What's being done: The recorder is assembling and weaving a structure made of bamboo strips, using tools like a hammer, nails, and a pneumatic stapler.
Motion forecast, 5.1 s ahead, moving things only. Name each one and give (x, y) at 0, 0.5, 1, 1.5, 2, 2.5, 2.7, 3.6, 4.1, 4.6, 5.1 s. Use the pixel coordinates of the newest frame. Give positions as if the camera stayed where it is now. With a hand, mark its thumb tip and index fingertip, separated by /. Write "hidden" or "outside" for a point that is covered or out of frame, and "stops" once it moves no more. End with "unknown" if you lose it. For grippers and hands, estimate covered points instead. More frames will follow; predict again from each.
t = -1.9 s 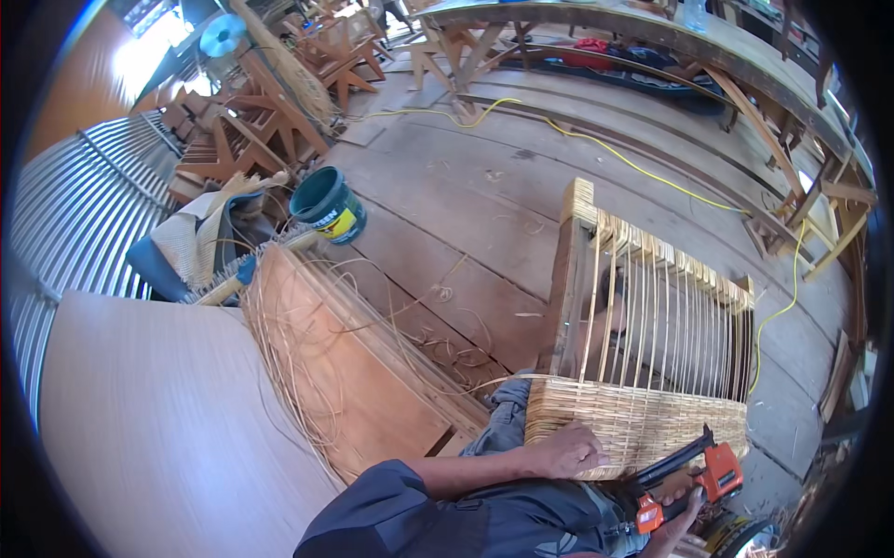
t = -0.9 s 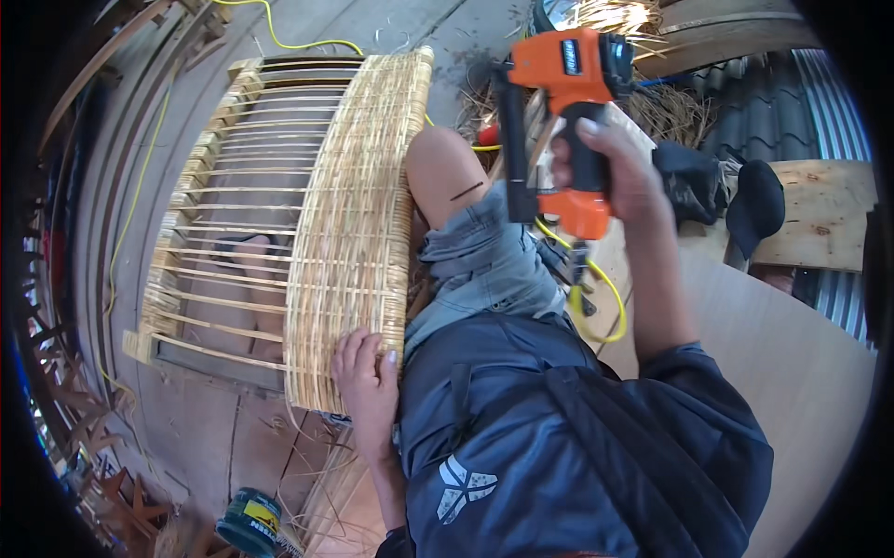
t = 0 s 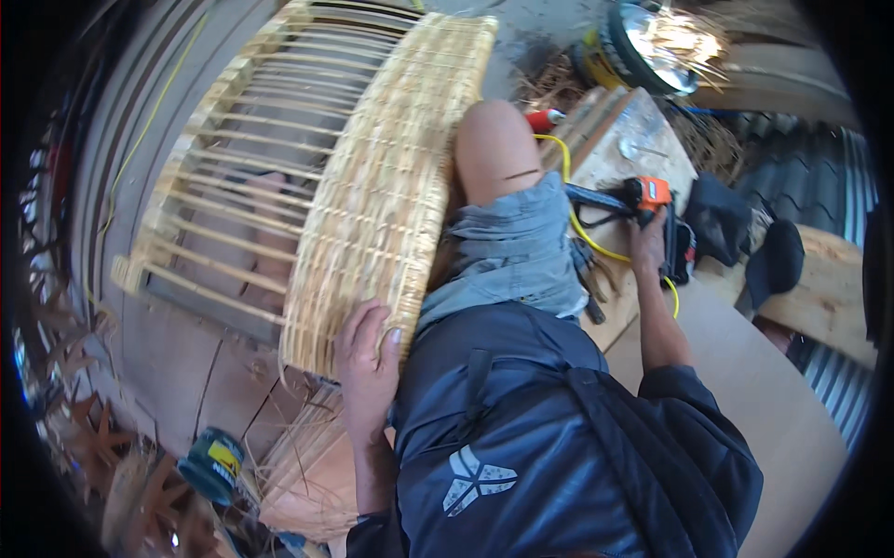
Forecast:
woven bamboo panel on wooden frame: (319, 188) (332, 217) (332, 217) (338, 217) (339, 215) (343, 213) (334, 204) (306, 189) (283, 206) (310, 184) (326, 158)
left hand: (391, 333)/(384, 313) outside/(279, 539) unknown
right hand: (633, 221)/(665, 207) (645, 215)/(654, 205) (455, 163)/(450, 157) (281, 326)/(283, 319) (289, 330)/(293, 320) (295, 327)/(299, 316) (291, 326)/(296, 316) (293, 320)/(293, 313) (418, 112)/(422, 120) (463, 121)/(468, 106) (598, 201)/(599, 195)

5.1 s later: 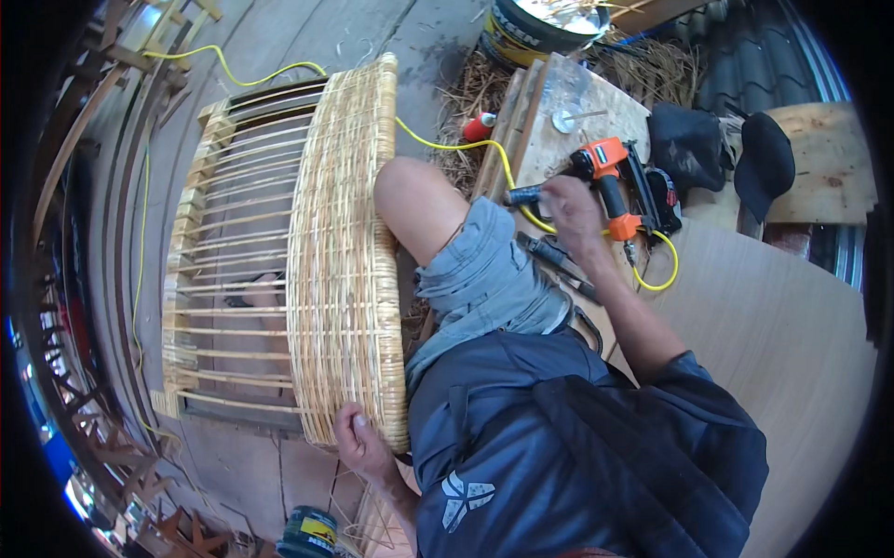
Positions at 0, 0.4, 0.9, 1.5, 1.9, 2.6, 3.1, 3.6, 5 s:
hammer with dark wrapped handle: (531, 194) (531, 194) (531, 194) (531, 194) (531, 194) (531, 194) (531, 194) (530, 191) (554, 268)
left hand: (357, 418)/(356, 409) (374, 386)/(367, 371) (383, 379)/(383, 367) (374, 378)/(373, 366) (377, 377)/(375, 366) (385, 325)/(381, 315) (465, 346)/(459, 328) (437, 340)/(439, 334) (537, 305)/(541, 306)
right hand: (544, 194)/(544, 188) (636, 119)/(638, 117) (574, 64)/(572, 55) (508, 97)/(512, 92) (510, 101)/(516, 93) (451, 131)/(449, 130) (473, 333)/(476, 331) (543, 198)/(531, 181) (592, 215)/(605, 193)

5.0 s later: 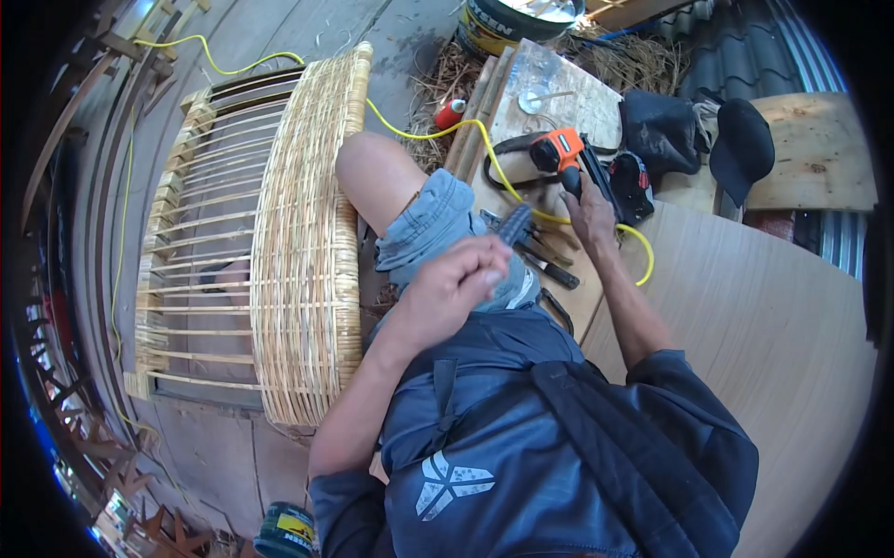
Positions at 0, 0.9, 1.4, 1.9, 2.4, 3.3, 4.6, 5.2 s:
woven bamboo panel on wooden frame: (258, 244) (258, 244) (258, 244) (290, 276) (294, 273) (297, 269) (303, 267) (307, 271)
orange pneumatic stapler: (576, 167) (348, 403) stops
hammer with dark wrapped handle: (514, 227) (529, 278) (608, 136) (389, 233) (294, 307) (296, 380) (296, 373) (292, 368)
left hand: (497, 269)/(503, 271) (547, 410)/(533, 400) (267, 405)/(259, 396) (270, 410)/(265, 407) (274, 403)/(270, 400) (282, 403)/(275, 400) (286, 407)/(296, 404) (285, 406)/(295, 404)
right hand: (566, 195)/(580, 175) (526, 207)/(513, 237) (604, 93)/(598, 109) (385, 256)/(378, 237) (337, 356)/(313, 331) (311, 383)/(318, 364) (311, 377)/(312, 358) (307, 378)/(312, 358)

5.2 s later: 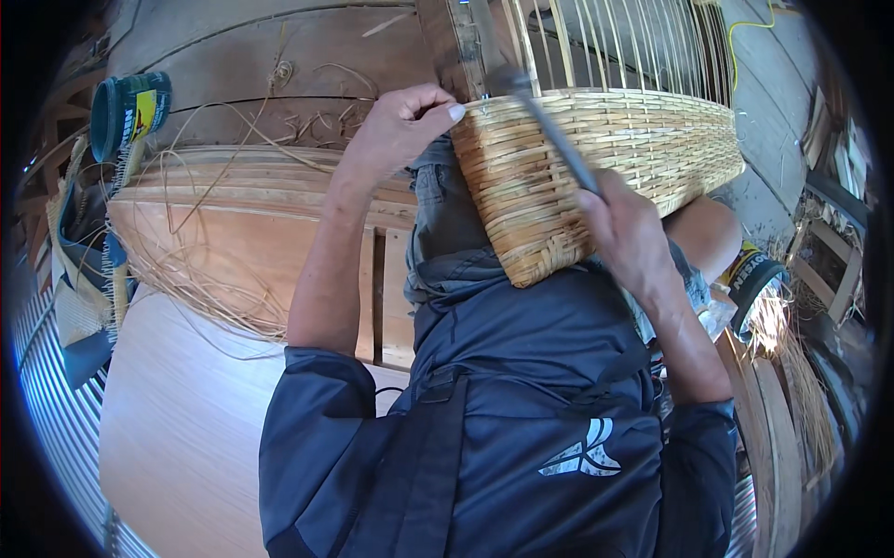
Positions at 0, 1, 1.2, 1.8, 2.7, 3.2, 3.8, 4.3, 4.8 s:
woven bamboo panel on wooden frame: (587, 112) (583, 116) (582, 114) (584, 111) (585, 106) (582, 98) (590, 102) (593, 108) (632, 76)
hammer with dark wrapped handle: (562, 145) (580, 137) (587, 127) (568, 127) (575, 139) (588, 114) (506, 97) (544, 114) hidden
left hand: (459, 108)/(455, 119) (459, 109)/(456, 116) (459, 110)/(456, 118) (458, 106)/(457, 114) (432, 120)/(429, 131) (449, 109)/(449, 115) (456, 109)/(456, 111) (454, 103)/(445, 114) (480, 205)/(487, 170)
right hand: (580, 190)/(594, 190) (609, 182)/(627, 187) (609, 178)/(615, 175) (593, 180)/(598, 165) (597, 177)/(612, 186) (612, 159)/(624, 155) (571, 125)/(578, 94) (616, 150)/(631, 133) (659, 347)/(657, 348)

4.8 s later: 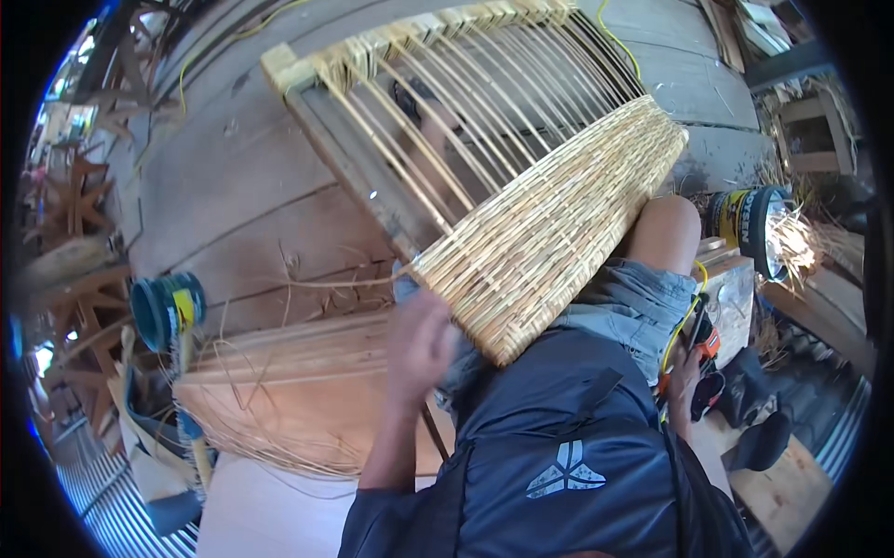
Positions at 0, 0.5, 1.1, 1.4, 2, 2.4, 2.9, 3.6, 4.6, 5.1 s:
woven bamboo panel on wooden frame: (503, 181) (522, 173) (502, 153) (535, 155) (562, 146) (491, 85) (465, 21) (622, 120) (580, 100) outside
left hand: (449, 329)/(441, 306) (513, 359)/(507, 332) (480, 361)/(458, 327) (381, 374)/(406, 324) (221, 374)/(274, 315) (52, 191)/(83, 137) unknown
right hand: (682, 347)/(684, 349) (665, 355)/(667, 353) (627, 180)/(601, 175) (614, 176)/(594, 175) (592, 201)/(562, 201) (518, 198)/(475, 228) (693, 121)/(665, 101) (773, 213)/(779, 167) (812, 192)/(782, 75) unknown

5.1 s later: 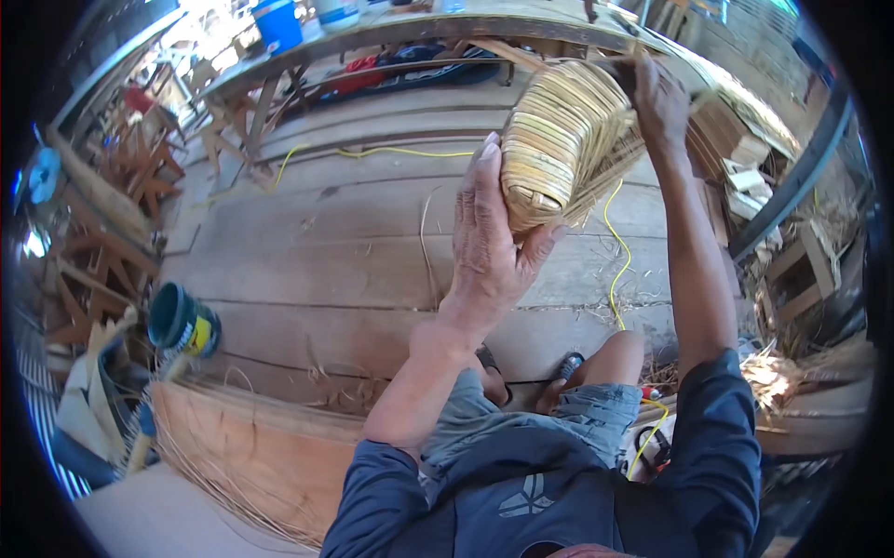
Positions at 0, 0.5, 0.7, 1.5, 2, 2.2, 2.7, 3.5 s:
woven bamboo panel on wooden frame: (580, 133) (583, 137) (587, 176) (607, 127) (593, 79) (599, 79) (582, 67) (583, 66)
hammer with dark wrapped handle: hidden hidden hidden hidden hidden (687, 404) (709, 107) (697, 64)
left hand: (557, 218)/(488, 145) (612, 194)/(576, 125) (520, 114)/(464, 62) (561, 152)/(526, 87) (565, 148)/(545, 89) (564, 145)/(555, 91) (560, 145)/(562, 97) (562, 148)/(565, 99)
right hand: (631, 64)/(626, 59) (589, 29)/(594, 37) (627, 82)/(628, 79) (601, 484)/(610, 478) (639, 452)/(647, 447) (705, 373)/(700, 364) (716, 193)/(712, 170) (737, 155)/(709, 135)

